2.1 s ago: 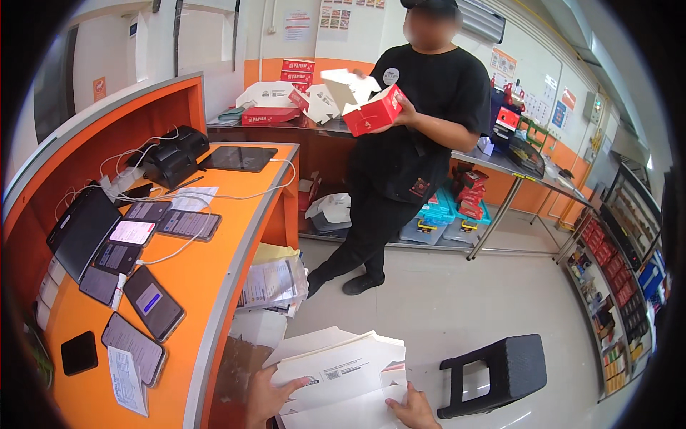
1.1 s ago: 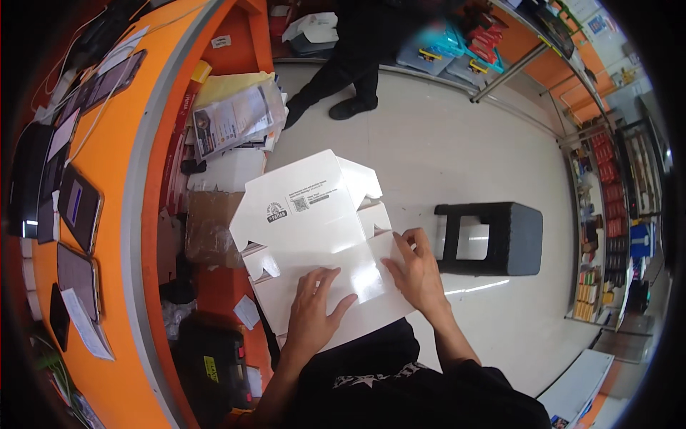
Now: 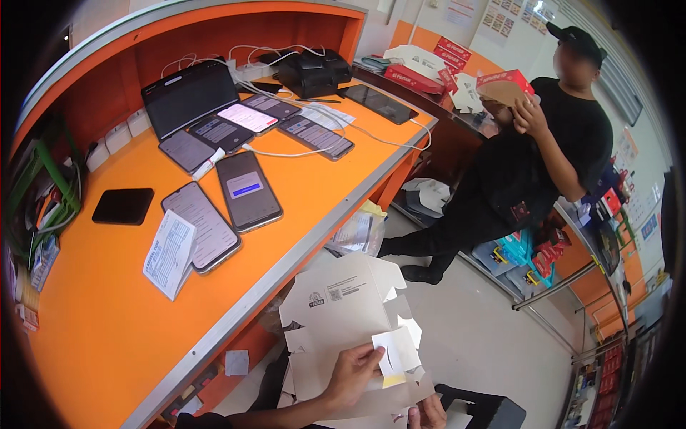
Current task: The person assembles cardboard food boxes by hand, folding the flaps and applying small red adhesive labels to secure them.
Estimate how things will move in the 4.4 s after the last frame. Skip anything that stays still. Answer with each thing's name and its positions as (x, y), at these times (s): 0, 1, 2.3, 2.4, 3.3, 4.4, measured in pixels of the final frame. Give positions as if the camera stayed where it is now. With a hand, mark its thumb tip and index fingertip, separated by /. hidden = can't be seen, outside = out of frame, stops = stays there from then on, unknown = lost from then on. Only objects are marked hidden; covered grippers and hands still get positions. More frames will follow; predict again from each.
white cardboard food box: (352, 332) (377, 337) (361, 326) (356, 313) (370, 331) (371, 312)
left hand: (383, 352)/(390, 350) (359, 343)/(362, 342) (378, 356)/(379, 357) (379, 353)/(381, 357) (381, 358)/(387, 357) (369, 348)/(371, 358)
right hand: (407, 408)/(414, 396) (351, 392)/(366, 381) unknown

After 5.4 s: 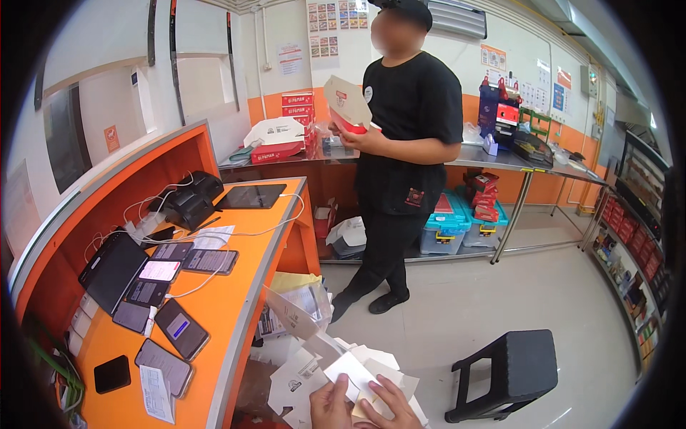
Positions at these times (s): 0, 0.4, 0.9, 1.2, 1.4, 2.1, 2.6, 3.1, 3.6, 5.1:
white cardboard food box: (334, 359) (341, 355) (357, 325) (359, 325) (359, 324) (370, 329) (361, 328) (365, 329) (367, 336) (363, 336)
left hand: (341, 379)/(350, 375) (356, 372)/(363, 366) (348, 328)/(359, 322) (350, 328)/(360, 321) (348, 327)/(358, 319) (361, 332)/(368, 319) (353, 330)/(359, 318) (353, 328)/(355, 314) (367, 342)/(373, 330) (359, 353)/(367, 347)
right hand: (361, 418)/(359, 400) (394, 391)/(393, 380) (423, 354)/(422, 341) (451, 334)/(434, 332) (437, 346)/(433, 332) (403, 368)/(398, 352) (427, 345)/(415, 336) (449, 333)/(443, 331) (413, 373)/(404, 356) (409, 388)/(400, 377)

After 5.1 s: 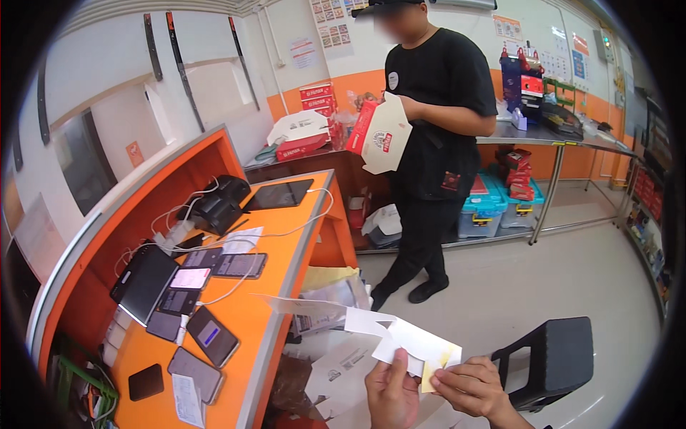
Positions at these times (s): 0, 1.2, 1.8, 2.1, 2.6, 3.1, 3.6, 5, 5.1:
white cardboard food box: (397, 338) (401, 335) (391, 322) (405, 337) (399, 385) (391, 394) (390, 399) (383, 407) (383, 405)
left hand: (392, 356)/(401, 349) (408, 353)/(420, 345) (411, 358)/(407, 339) (428, 408)/(425, 390) outside/(429, 417) (434, 415)/(435, 409) (430, 417)/(432, 413) (434, 423)/(432, 402) (430, 424)/(430, 404)
right hand: (443, 390)/(434, 381) (447, 371)/(447, 353) (415, 389)/(435, 341) (438, 371)/(450, 346) (444, 371)/(449, 371) (439, 397)/(440, 389) (430, 402)/(431, 399) (426, 412)/(427, 406) (423, 415)/(425, 409)

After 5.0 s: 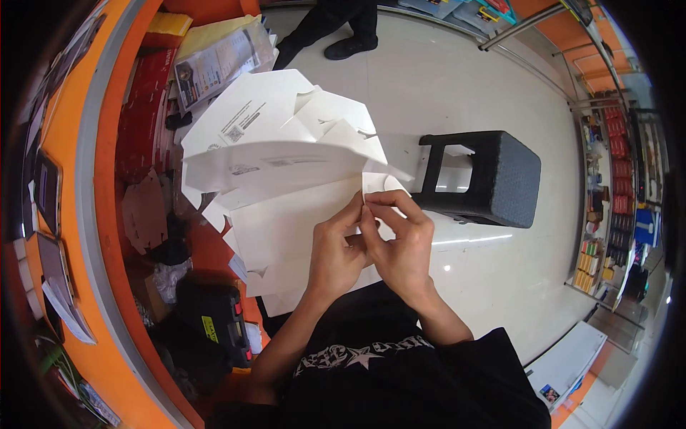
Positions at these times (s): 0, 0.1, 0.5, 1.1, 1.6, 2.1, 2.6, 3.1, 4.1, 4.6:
white cardboard food box: (300, 204) (300, 201) (305, 196) (254, 193) (249, 183) (318, 140) (506, 109) (551, 113) (517, 176) (524, 179)
white cardboard food box: (273, 118) (273, 118) (273, 118) (273, 118) (273, 118) (273, 118) (273, 118) (273, 118) (294, 178) (290, 164)
left hand: (377, 232)/(373, 196) (372, 233)/(370, 199) (315, 209)/(315, 186) (265, 206)/(238, 171) (257, 193)/(237, 160) (389, 212)/(341, 138) (364, 257)/(343, 207) (343, 255)/(336, 218) (319, 242)/(336, 213) (348, 240)/(357, 202)
right hand: (367, 215)/(369, 205) (364, 219)/(366, 209) (332, 255)/(336, 210) (307, 256)/(333, 172) (315, 256)/(335, 165) (370, 190)/(385, 140) (523, 168)/(513, 156) (577, 180)/(566, 161) (524, 212)/(519, 214) (402, 187)/(409, 140)

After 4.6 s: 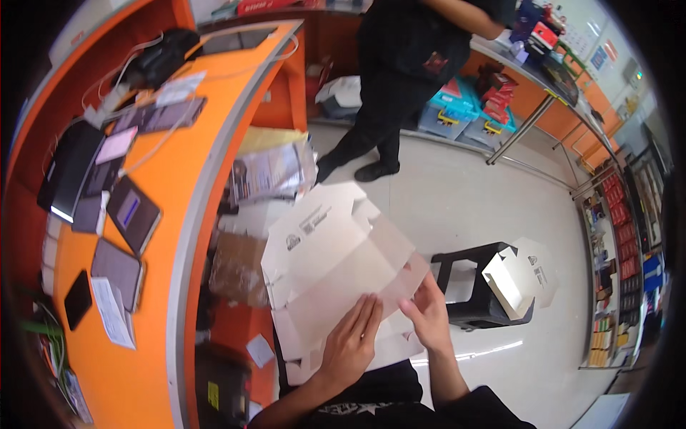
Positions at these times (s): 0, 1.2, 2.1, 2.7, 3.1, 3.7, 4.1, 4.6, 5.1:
white cardboard food box: (338, 268) (298, 256) (318, 254) (322, 251) (335, 239) (333, 243) (327, 258) (324, 291) (325, 291)
left hand: (367, 328)/(376, 300) (355, 288)/(370, 277) (351, 292)/(367, 281) (356, 294)/(368, 286) (353, 287)/(361, 288) (351, 283)/(363, 298) (367, 310)/(368, 298) (394, 326)/(390, 325) (397, 306)/(392, 307)
right hand: (408, 290)/(415, 259) (371, 321)/(363, 294) (363, 329)/(373, 306) (364, 325)/(374, 304) (363, 305)/(373, 292) (364, 300)/(376, 277) (362, 317)/(366, 297) (391, 266)/(394, 265) (385, 282)/(390, 274)

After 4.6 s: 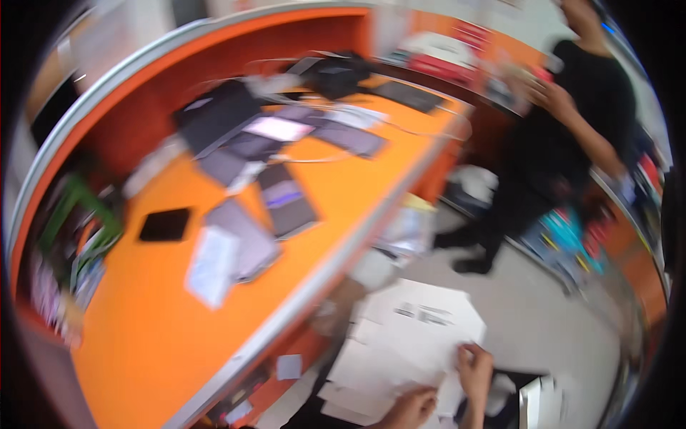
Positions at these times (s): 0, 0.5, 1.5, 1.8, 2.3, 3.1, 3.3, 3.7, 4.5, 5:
white cardboard food box: (541, 402) (541, 402) (541, 402) (541, 402) (541, 402) (588, 348) (438, 310) (388, 345) (387, 358) (544, 417)
white cardboard food box: (402, 349) (401, 349) (395, 354) (394, 357) (423, 366) (406, 362) (423, 374) (448, 391) (395, 366) (539, 419)
left hand: (434, 402)/(432, 400) (443, 387)/(438, 387) (435, 391)/(428, 383) (424, 395)/(425, 382) (421, 390)/(422, 381) (382, 394)/(380, 371) (327, 354)/(329, 344) (338, 360)/(340, 343) (352, 354)/(348, 330) outside/(435, 416)
right hand: (459, 352)/(460, 352) (450, 362)/(456, 357) (437, 369)/(439, 369) (432, 373)/(433, 374) (442, 384)/(442, 382) (536, 404)/(564, 395) (447, 400)/(445, 387) (389, 407)/(384, 394) (443, 381)/(447, 379) outside

